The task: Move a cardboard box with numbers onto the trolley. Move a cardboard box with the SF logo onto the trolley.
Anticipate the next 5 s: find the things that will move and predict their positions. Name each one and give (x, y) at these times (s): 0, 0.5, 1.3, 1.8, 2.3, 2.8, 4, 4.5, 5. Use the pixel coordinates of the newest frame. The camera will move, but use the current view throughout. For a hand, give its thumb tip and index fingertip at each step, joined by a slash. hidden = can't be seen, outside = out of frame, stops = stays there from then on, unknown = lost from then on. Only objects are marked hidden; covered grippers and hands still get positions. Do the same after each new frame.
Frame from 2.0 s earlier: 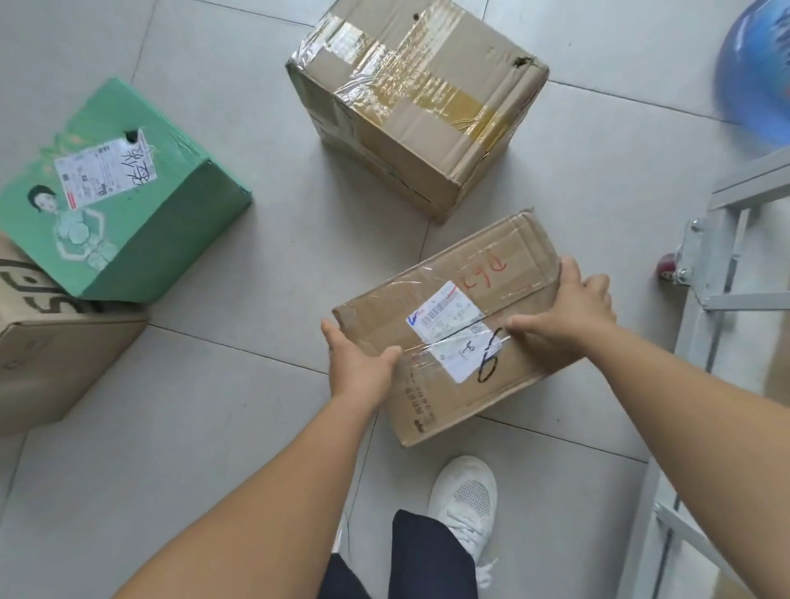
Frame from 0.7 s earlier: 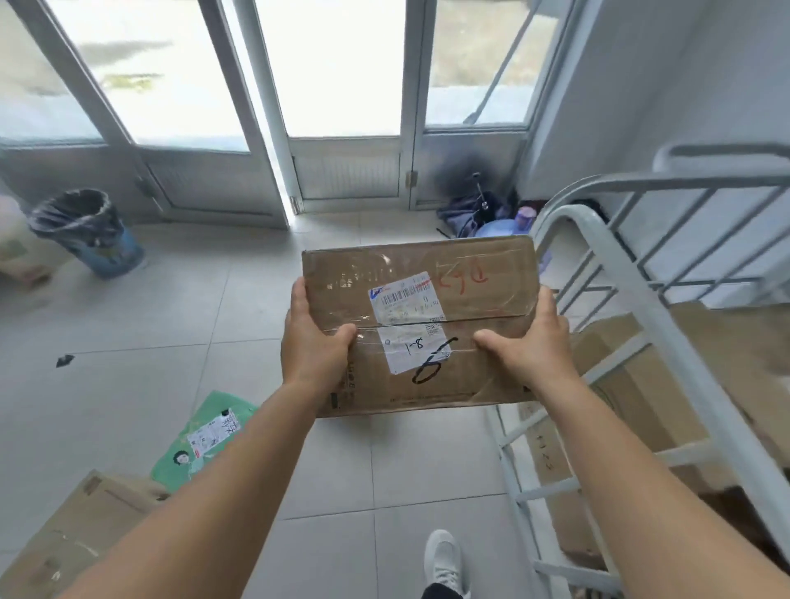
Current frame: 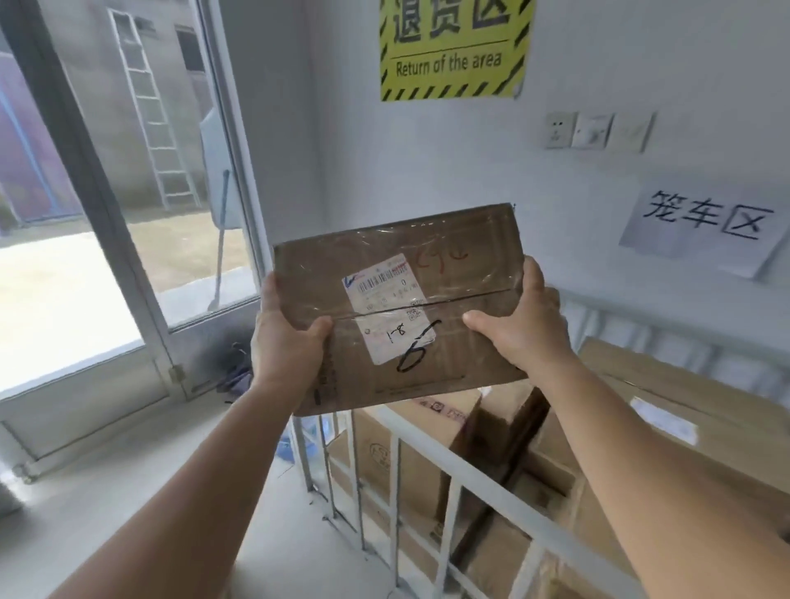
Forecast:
brown cardboard box with handwritten numbers and white label: (401, 309) (714, 382) (726, 534) (742, 532) (760, 592) stops
left hand: (328, 314)/(276, 264) (600, 353)/(562, 307) (660, 506)/(621, 459) (657, 498)/(615, 451) (468, 555)/(426, 493) outside unknown
right hand: (462, 311)/(516, 261) (763, 394)/outside (785, 550)/outside (730, 519)/(760, 479) (521, 540)/(517, 461) outside outside outside outside

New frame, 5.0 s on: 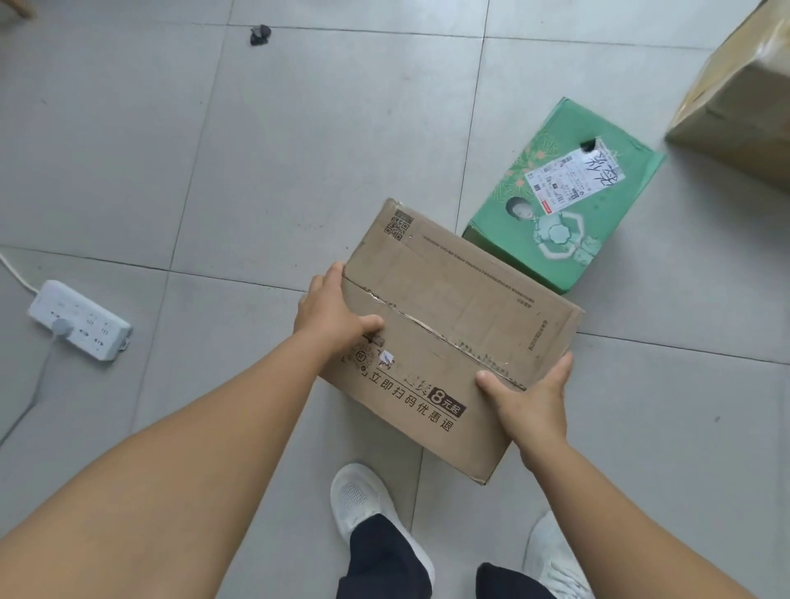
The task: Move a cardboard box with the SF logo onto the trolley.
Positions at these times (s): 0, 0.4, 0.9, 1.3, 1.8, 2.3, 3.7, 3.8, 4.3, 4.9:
brown cardboard box with SF logo and QR code: (447, 340) (561, 358) hidden hidden hidden hidden hidden hidden hidden hidden
left hand: (381, 318)/(344, 262) (423, 333)/(334, 235) unknown
right hand: (479, 370)/(566, 344) (635, 413)/(785, 341) unknown

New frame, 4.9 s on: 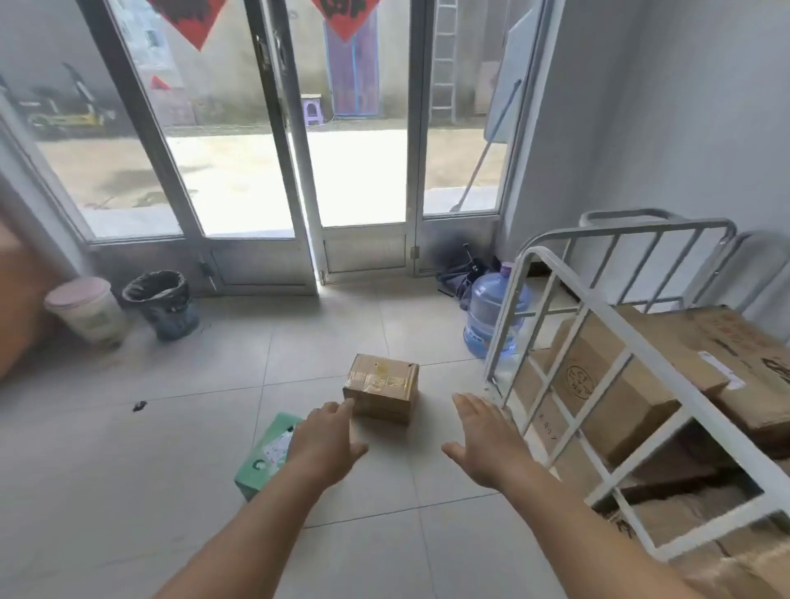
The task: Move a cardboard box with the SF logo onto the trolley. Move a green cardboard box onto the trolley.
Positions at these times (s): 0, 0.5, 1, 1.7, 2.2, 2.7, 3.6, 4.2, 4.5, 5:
green cardboard box with white label: (269, 457) (269, 457) (269, 457) (273, 455) (270, 436) (276, 340) (448, 209) (660, 199) (676, 237) (651, 290)
left hand: (369, 436)/(351, 394) (239, 464)/(214, 447) (231, 447)/(202, 446) (269, 483)/(234, 491) (259, 468)/(226, 467) (254, 368)/(220, 355) (412, 228)/(395, 194) (605, 200)/(590, 163) (628, 229)/(623, 201) (616, 274)/(615, 262)
right hand: (441, 435)/(454, 385) (317, 418)/(327, 381) (289, 394)/(294, 375) (296, 445)/(303, 419) (293, 429)/(304, 403) (303, 343)/(325, 317) (483, 229)/(551, 210) (687, 227)/(776, 229) (707, 261)/(787, 267) (675, 304)/(733, 322)

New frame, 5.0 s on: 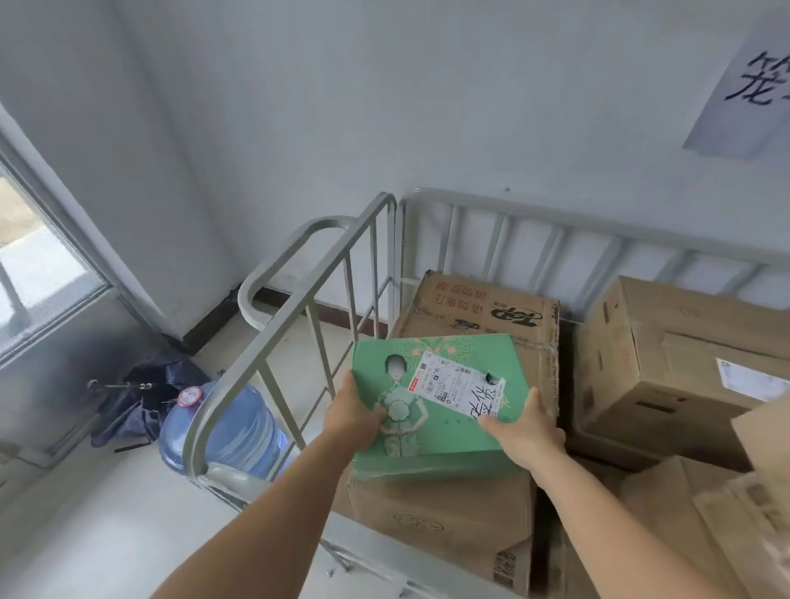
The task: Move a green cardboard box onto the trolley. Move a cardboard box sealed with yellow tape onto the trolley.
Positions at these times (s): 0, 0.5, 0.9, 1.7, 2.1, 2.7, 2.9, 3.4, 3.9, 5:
green cardboard box with white label: (439, 403) (438, 421) (438, 412) (432, 437) stops
brown cardboard box sealed with yellow tape: outside outside outside outside outside outside outside outside outside (365, 309)
left hand: (380, 407)/(358, 375) (387, 418)/(365, 391) (361, 444)/(330, 392) outside outside outside outside outside outside outside
right hand: (482, 411)/(540, 384) (480, 425)/(531, 405) (435, 432)/(456, 375) outside outside outside outside outside outside (496, 565)/(692, 435)

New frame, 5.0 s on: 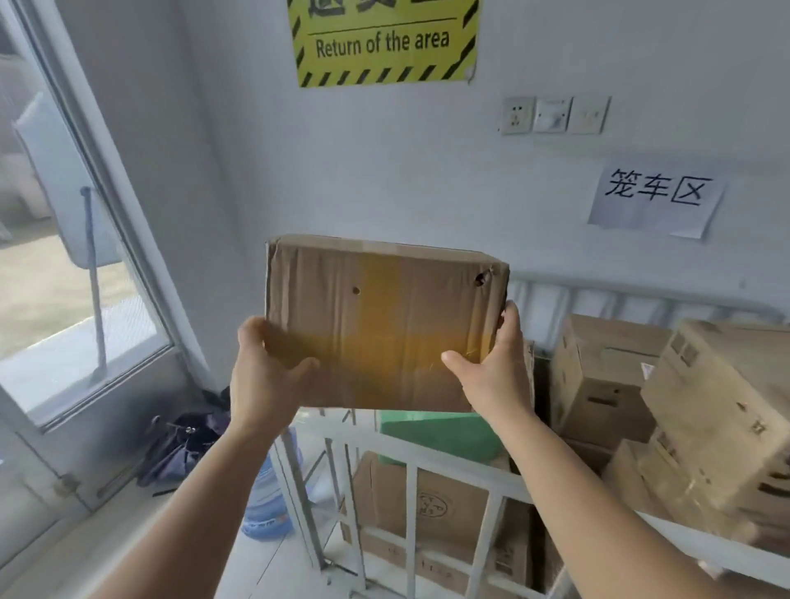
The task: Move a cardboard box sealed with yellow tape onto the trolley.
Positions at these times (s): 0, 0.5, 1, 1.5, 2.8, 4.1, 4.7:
brown cardboard box sealed with yellow tape: (385, 325) (452, 329) (444, 333) (452, 297) (448, 337) (438, 330) (436, 328)
left hand: (312, 360)/(275, 327) (413, 332)/(385, 318) (401, 299)/(381, 313) (403, 282)/(391, 270) (419, 322)/(406, 319) (425, 332)/(404, 316) (429, 358)/(420, 356)
right hand: (445, 347)/(510, 296) (505, 321)/(544, 307) (503, 306)/(513, 324) (491, 301)/(509, 289) (482, 325)/(492, 320) (456, 321)/(468, 308) (462, 342)/(479, 340)

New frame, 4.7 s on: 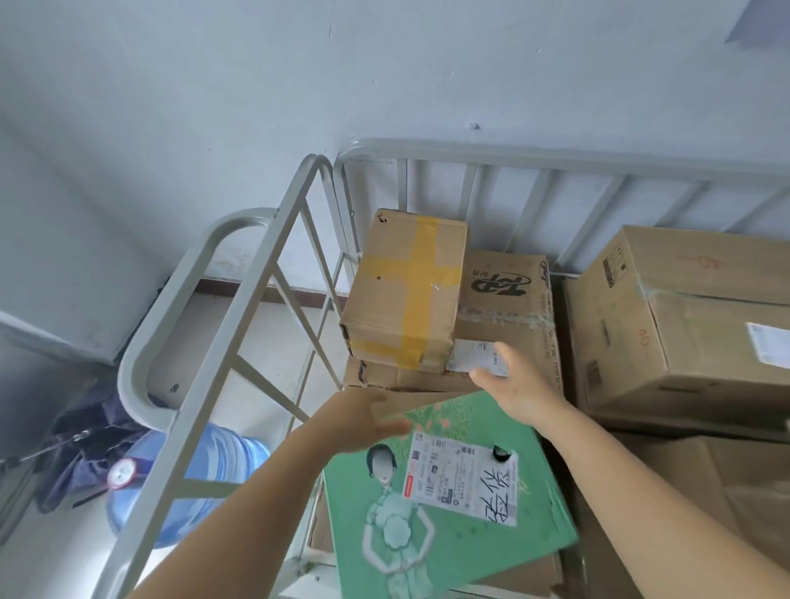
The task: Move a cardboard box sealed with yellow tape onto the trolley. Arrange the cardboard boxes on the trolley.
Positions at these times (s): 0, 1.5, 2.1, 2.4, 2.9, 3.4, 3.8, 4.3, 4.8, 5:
green cardboard box with white label: (444, 492) (536, 356) (514, 302) (508, 309) (513, 303) (526, 297) (519, 299) stops
left hand: (413, 423)/(390, 391) (530, 327)/(516, 299) (505, 291)/(483, 253) (503, 304)/(486, 266) (451, 338)/(459, 278) (477, 341)/(470, 280) (533, 341)/(521, 276) outside outside outside
right hand: (469, 365)/(494, 336) (606, 345)/(621, 329) (547, 302)/(559, 283) (541, 308)/(556, 277) (524, 346)/(495, 297) (535, 344)/(508, 296) (564, 352)/(575, 289) outside outside outside

